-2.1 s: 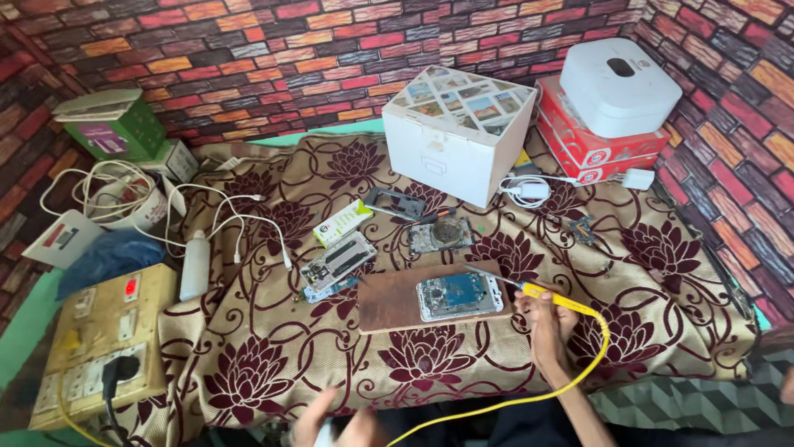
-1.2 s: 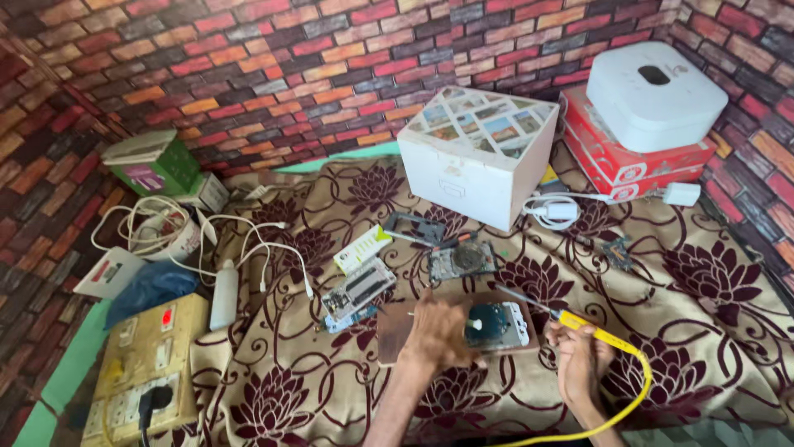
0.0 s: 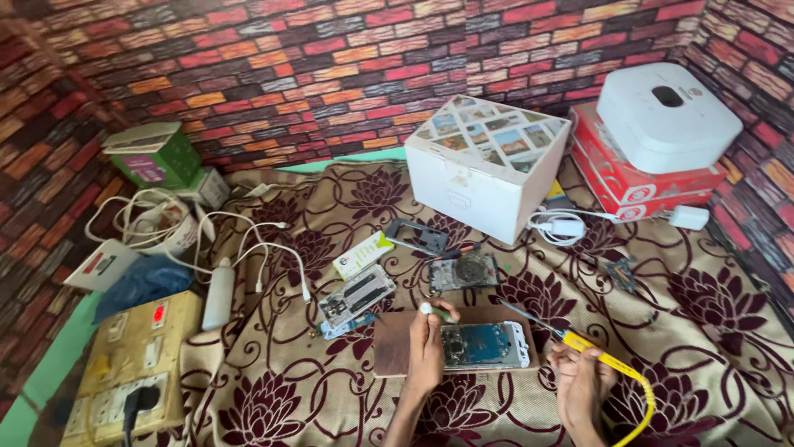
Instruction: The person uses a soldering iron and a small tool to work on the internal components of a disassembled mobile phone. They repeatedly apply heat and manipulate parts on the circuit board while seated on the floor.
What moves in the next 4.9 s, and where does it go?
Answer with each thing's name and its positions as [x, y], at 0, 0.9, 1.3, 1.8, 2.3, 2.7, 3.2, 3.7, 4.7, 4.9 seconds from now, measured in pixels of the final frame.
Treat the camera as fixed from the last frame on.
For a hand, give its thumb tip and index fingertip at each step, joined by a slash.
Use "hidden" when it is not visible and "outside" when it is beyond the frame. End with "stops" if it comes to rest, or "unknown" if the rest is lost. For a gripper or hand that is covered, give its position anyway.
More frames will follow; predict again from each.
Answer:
yellow soldering iron: [576, 341] [574, 349] [574, 349] [567, 346] [540, 331] [544, 329] [547, 327] [524, 292] [516, 287] [537, 296]
small green screwdriver with white cap: [435, 312] [428, 323] [431, 322] [435, 325] [414, 356] [405, 362] [405, 363] [409, 361] [405, 360] [403, 357]
left hand: [430, 312]/[451, 314] [427, 319]/[450, 321] [424, 316]/[446, 321] [426, 329]/[447, 334] [408, 358]/[420, 352] [406, 365]/[415, 359] stops
right hand: [594, 347]/[572, 342] [595, 355]/[579, 352] [595, 353]/[571, 349] [584, 349]/[561, 349] [559, 334]/[536, 337] [560, 332]/[542, 328] [564, 325]/[547, 329] [527, 289]/[523, 296] [519, 282]/[517, 289] [545, 302]/[536, 299]

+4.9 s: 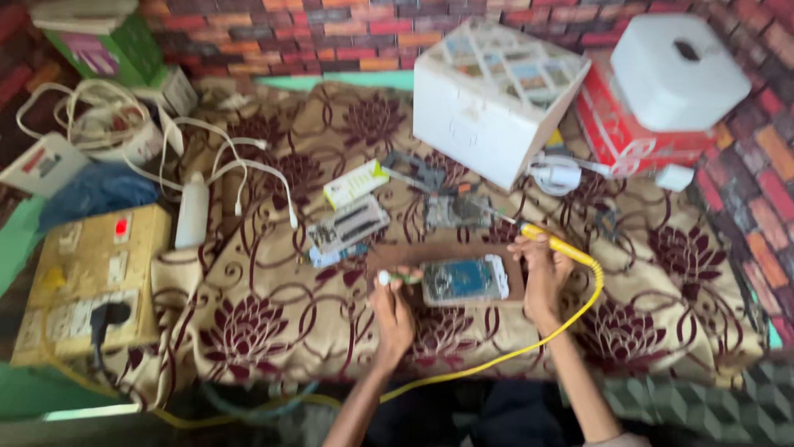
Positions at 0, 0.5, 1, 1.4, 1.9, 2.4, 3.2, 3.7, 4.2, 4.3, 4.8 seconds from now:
yellow soldering iron: [532, 232] [526, 295] [513, 291] [514, 291] [523, 295] [517, 290] [512, 279] [495, 261] [486, 238] [485, 236] [495, 223]
small green screwdriver with white cap: [396, 278] [399, 283] [405, 276] [404, 278] [404, 280] [405, 278] stops
right hand: [539, 239]/[530, 235] [536, 299]/[527, 292] [525, 288]/[515, 287] [527, 286]/[515, 287] [536, 287]/[521, 294] [532, 281]/[520, 288] [524, 264]/[516, 277] [497, 249]/[509, 266] [465, 238]/[483, 243] [465, 244]/[484, 246] [473, 229]/[486, 231]

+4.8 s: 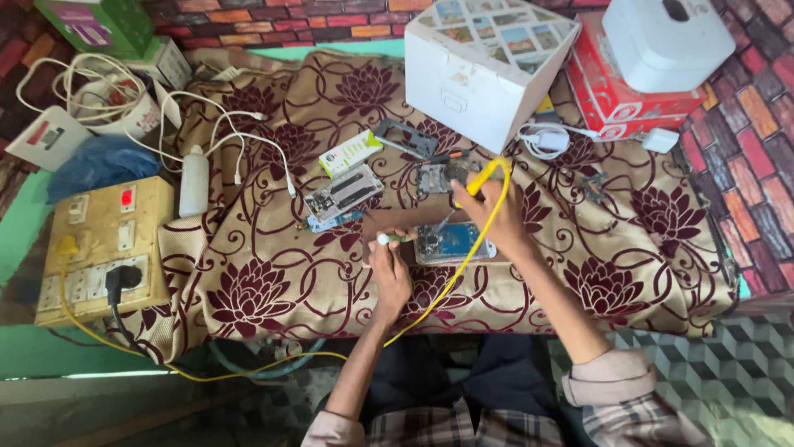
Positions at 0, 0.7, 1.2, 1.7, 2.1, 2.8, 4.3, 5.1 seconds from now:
yellow soldering iron: [475, 185] [462, 192] [470, 201] [465, 208] [485, 219] [496, 212] [497, 233] [497, 229]
small green screwdriver with white cap: [393, 238] [388, 235] [394, 281] [404, 358] outside [392, 230] stops
left hand: [392, 240]/[402, 238] [386, 234]/[398, 232] [407, 408]/[423, 399] [399, 420]/[419, 415] [399, 392]/[422, 391] [387, 229]/[399, 229] stops
right hand: [454, 191]/[467, 194] [443, 196]/[460, 202] [450, 208]/[465, 210] [445, 210]/[462, 214] [463, 210]/[474, 219] [494, 201]/[491, 219] [510, 221]/[500, 232] [509, 216]/[498, 227]

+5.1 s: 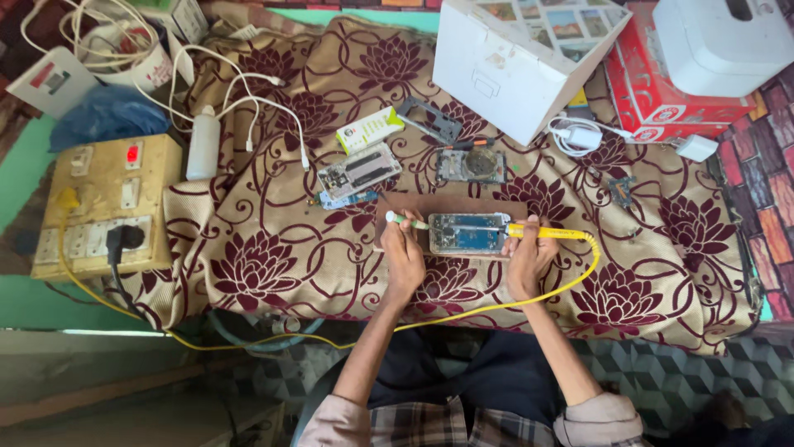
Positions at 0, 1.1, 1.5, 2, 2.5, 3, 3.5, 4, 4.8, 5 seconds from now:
yellow soldering iron: [516, 231] [502, 205] [504, 218] [510, 225] [510, 233] [498, 206] [499, 190] [512, 233] [513, 245] [512, 245]
right hand: [530, 218]/[517, 229] [487, 201]/[496, 216] [490, 211]/[497, 229] [521, 212]/[511, 225] [523, 222]/[512, 232] [501, 192]/[503, 210] [485, 187]/[488, 201] [525, 218]/[513, 231] [525, 238]/[515, 241] [524, 238]/[517, 242]

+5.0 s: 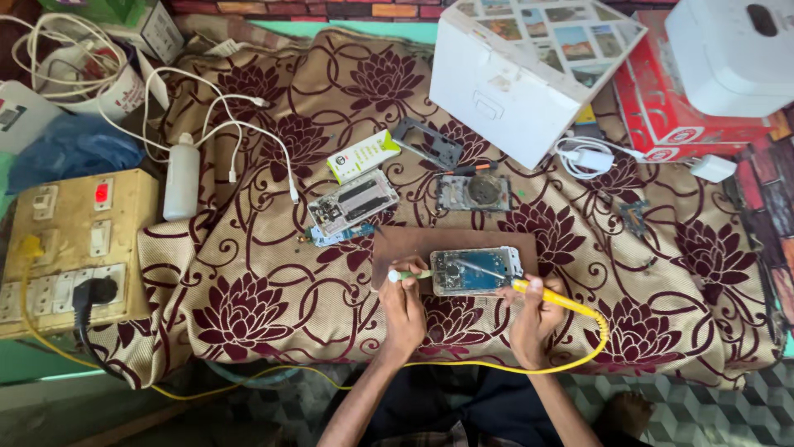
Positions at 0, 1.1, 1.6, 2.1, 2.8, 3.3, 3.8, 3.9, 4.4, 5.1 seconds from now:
yellow soldering iron: [521, 287] [522, 272] [535, 262] [533, 284] [528, 282] [518, 274] [541, 278] [538, 281] [523, 282] [523, 273]
right hand: [534, 280]/[526, 282] [533, 262]/[531, 273] [551, 251]/[547, 266] [549, 280]/[540, 285] [543, 278]/[538, 286] [523, 262]/[525, 283] [553, 267]/[547, 276] [556, 272]/[549, 279] [540, 274]/[532, 284] [525, 258]/[528, 284]

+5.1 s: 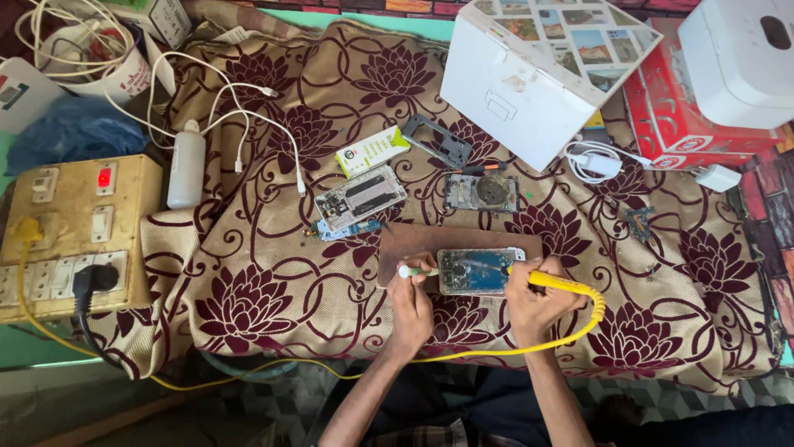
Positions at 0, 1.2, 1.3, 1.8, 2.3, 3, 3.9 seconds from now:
yellow soldering iron: [527, 274] [531, 289] stops
right hand: [530, 260]/[533, 286] [548, 283]/[543, 292] stops

